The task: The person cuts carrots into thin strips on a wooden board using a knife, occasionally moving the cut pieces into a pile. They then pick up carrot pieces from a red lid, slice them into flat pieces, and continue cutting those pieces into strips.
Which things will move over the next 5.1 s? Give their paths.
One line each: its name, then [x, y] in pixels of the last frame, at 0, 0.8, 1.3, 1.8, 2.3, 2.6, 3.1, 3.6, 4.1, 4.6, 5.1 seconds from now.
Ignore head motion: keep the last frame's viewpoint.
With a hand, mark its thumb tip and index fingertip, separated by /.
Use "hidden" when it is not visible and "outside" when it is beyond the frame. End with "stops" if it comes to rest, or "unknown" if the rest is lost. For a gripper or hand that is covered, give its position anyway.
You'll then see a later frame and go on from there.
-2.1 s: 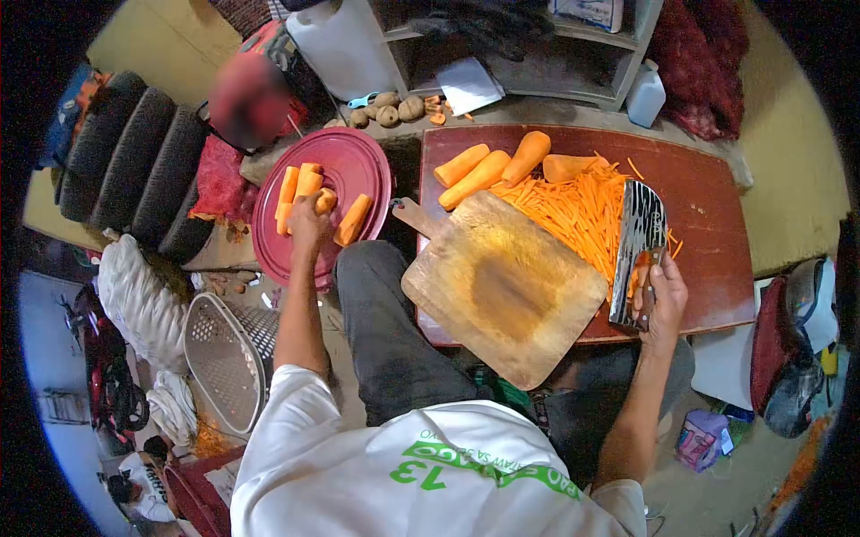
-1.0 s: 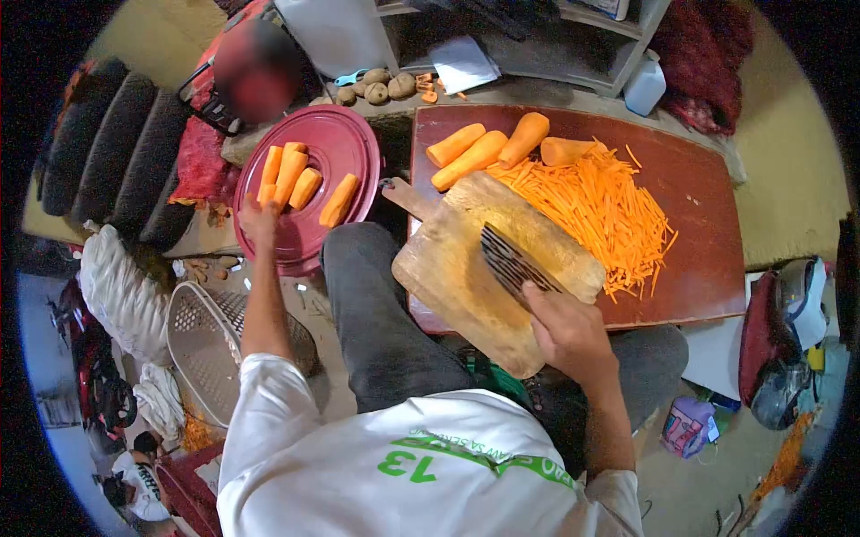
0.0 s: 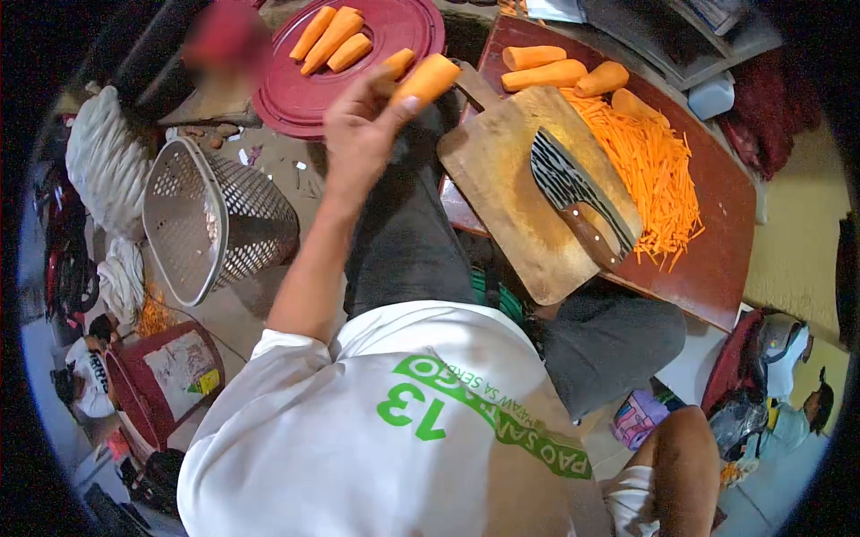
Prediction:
cleaver knife with patterned blade: [575, 191] [575, 191] [575, 191] [575, 191] [575, 191] [574, 185] [594, 204] [607, 208] [594, 201] [595, 184] [590, 180]
peeled carrot piece: [423, 83] [449, 112] [458, 118] [462, 122] [501, 156] [515, 165] [574, 180] [568, 182] [560, 169] stops
left hand: [420, 95]/[404, 64] [446, 125]/[431, 90] [451, 130]/[437, 93] [455, 135]/[441, 100] [485, 170]/[482, 146] [497, 181]/[497, 158] [547, 202]/[564, 181] [553, 206]/[567, 167] [548, 185]/[565, 154] [547, 189]/[560, 166] [536, 194]/[564, 169]
right hand: [506, 361]/[483, 338] [430, 281]/[397, 246] [456, 319]/[426, 290] [467, 341]/[441, 313] [590, 272]/[604, 235] [576, 239]/[585, 213] [604, 261]/[602, 244] [602, 262]/[602, 245] [594, 263]/[600, 235] [592, 259]/[611, 219] [590, 275]/[604, 231]

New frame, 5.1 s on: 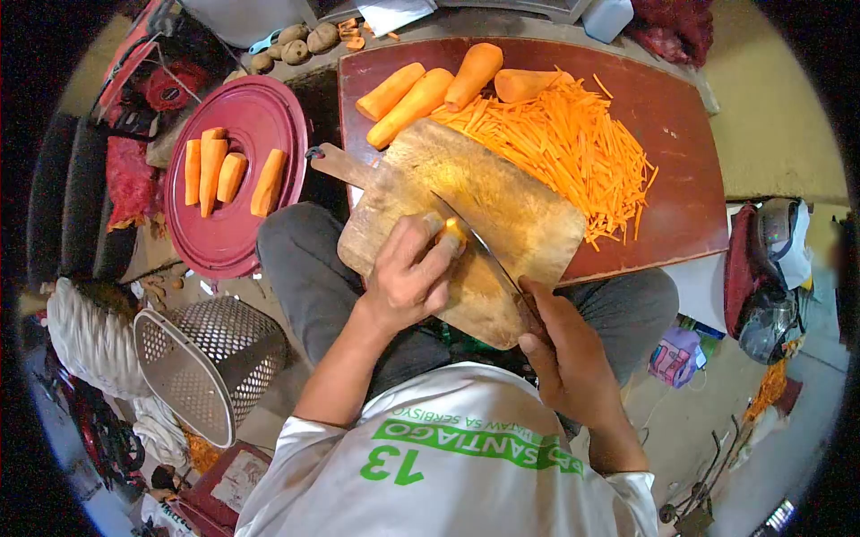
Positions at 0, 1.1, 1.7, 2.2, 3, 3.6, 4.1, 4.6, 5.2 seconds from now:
cleaver knife with patterned blade: [481, 250] [464, 228] [467, 232] [472, 242] [471, 245] [461, 241] [468, 250] [461, 244] [456, 249]
left hand: [443, 268]/[456, 235] [445, 274]/[461, 244] [439, 278]/[452, 241] [434, 268]/[450, 238] [433, 271]/[451, 237] [435, 275]/[445, 242] stops
right hand: [525, 339]/[525, 284] [490, 293]/[488, 243] [511, 326]/[508, 269] [497, 303]/[499, 254] [497, 305]/[500, 258] [497, 325]/[497, 261] [491, 303]/[496, 258] [494, 318]/[496, 265] [481, 315]/[489, 269]

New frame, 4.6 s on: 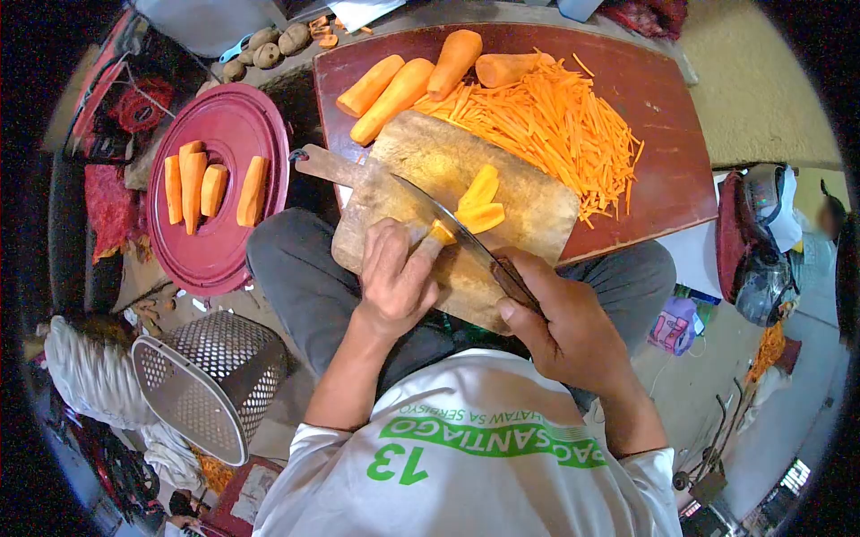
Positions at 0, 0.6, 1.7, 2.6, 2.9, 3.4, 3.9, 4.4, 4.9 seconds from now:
cleaver knife with patterned blade: [464, 235] [456, 240] [446, 241] [451, 240] [448, 243] [462, 248] [521, 224] [535, 223] [512, 210]
peeled carrot piece: [442, 232] [440, 232] [438, 236] [435, 241] [435, 242] [436, 241] [451, 205] [466, 190] [447, 167]
flat carrot slice: hidden hidden hidden hidden hidden hidden hidden [494, 212] [475, 188]
left hand: [430, 270]/[438, 236] [430, 270]/[439, 237] [425, 272]/[431, 240] [422, 273]/[432, 244] [420, 269]/[429, 245] [425, 264]/[431, 244] [464, 245]/[451, 203] [469, 228]/[460, 184] [463, 204]/[452, 160]
right hand: [503, 306]/[499, 253] [487, 304]/[489, 257] [486, 310]/[487, 270] [492, 313]/[490, 258] [487, 317]/[488, 268] [493, 303]/[491, 271] [544, 285]/[541, 255] [542, 273]/[542, 232] [509, 247]/[510, 198]

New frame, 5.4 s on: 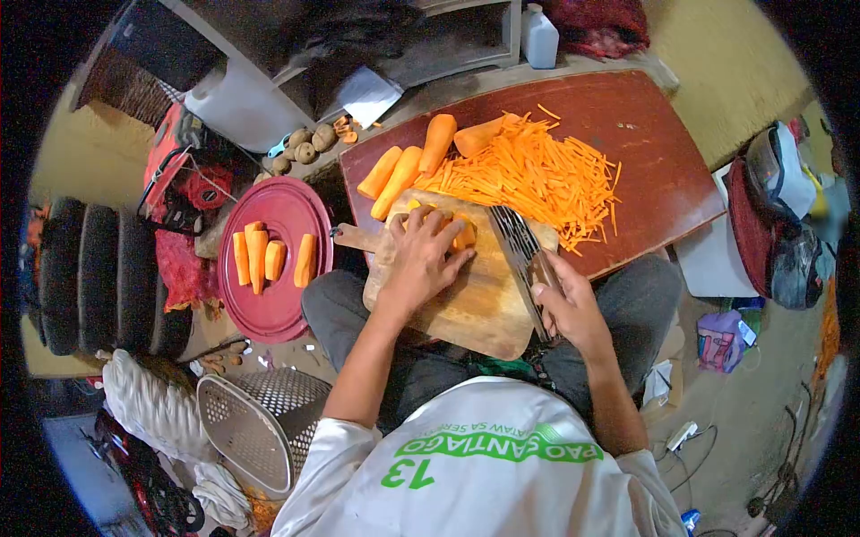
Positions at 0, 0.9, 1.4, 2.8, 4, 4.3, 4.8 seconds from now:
cleaver knife with patterned blade: [521, 258] [524, 263] [520, 264] [476, 269] [480, 291] [479, 294] [480, 299]
flat carrot slice: [464, 236] [494, 264] [494, 264] [471, 277] [469, 282] stops
left hand: [469, 254]/[462, 224] [479, 282]/[481, 259] [434, 254]/[441, 235] [466, 303]/[471, 275] [462, 301]/[466, 279] stops
right hand: [534, 287]/[535, 251] [539, 295]/[539, 259] [530, 300]/[532, 264] [495, 308]/[493, 277] [498, 335]/[493, 302] [497, 336]/[494, 302] [501, 342]/[497, 309]

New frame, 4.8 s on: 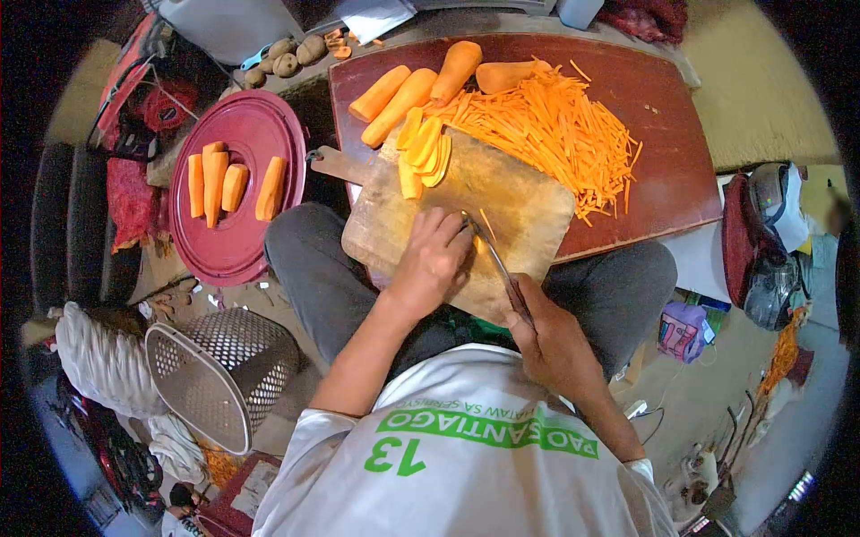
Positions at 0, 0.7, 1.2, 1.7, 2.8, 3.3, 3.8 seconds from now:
cleaver knife with patterned blade: [493, 259] [483, 240] [487, 247] [505, 244] [555, 176] [566, 230] [537, 224]
left hand: [462, 264]/[470, 236] [457, 269]/[468, 232] [460, 260]/[465, 239] [438, 236]/[447, 220] [470, 246]/[479, 234] [530, 190]/[543, 146] [453, 139]/[456, 107]
right hand: [512, 313]/[512, 274] [496, 288]/[499, 245] [502, 296]/[502, 258] [523, 289]/[521, 255] [579, 231]/[576, 190] [563, 272]/[546, 237] [559, 283]/[555, 244]

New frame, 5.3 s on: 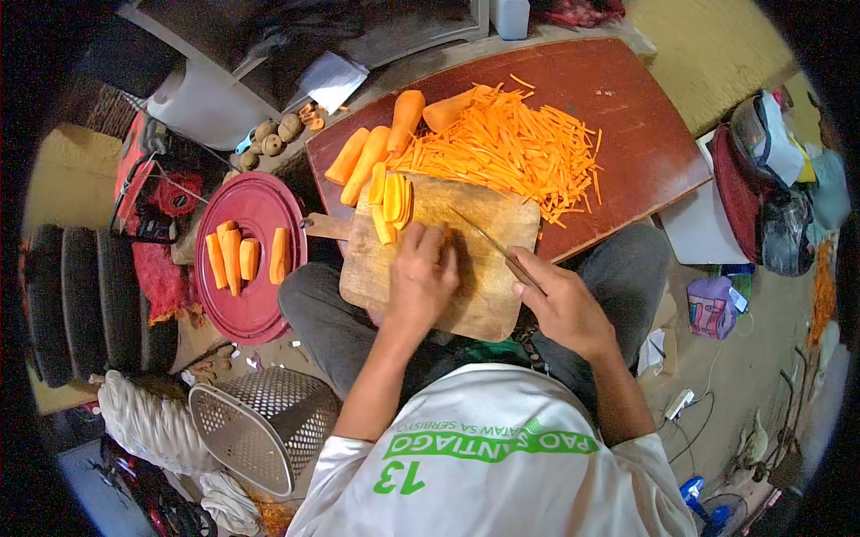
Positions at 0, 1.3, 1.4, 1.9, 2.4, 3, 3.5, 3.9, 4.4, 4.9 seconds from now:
cleaver knife with patterned blade: [494, 243] [471, 265] [474, 268] [476, 264] [467, 259] [455, 249] stops
flat carrot slice: hidden [460, 261] [458, 260] [458, 254] [450, 251] stops
left hand: [447, 246]/[444, 226] [469, 279]/[463, 260] [471, 278]/[467, 259] [463, 282]/[463, 256] [465, 284]/[466, 262] [464, 282]/[465, 261] [464, 280]/[464, 258] [462, 281]/[461, 264] [470, 291]/[469, 274] [460, 295]/[468, 269]
right hand: [518, 287]/[514, 250] [499, 310]/[496, 270] [505, 317]/[502, 275] [506, 312]/[499, 280] [492, 299]/[489, 268] [479, 285]/[476, 258] [474, 285]/[473, 261] [474, 289]/[472, 267] [472, 285]/[468, 255] [481, 290]/[478, 271]

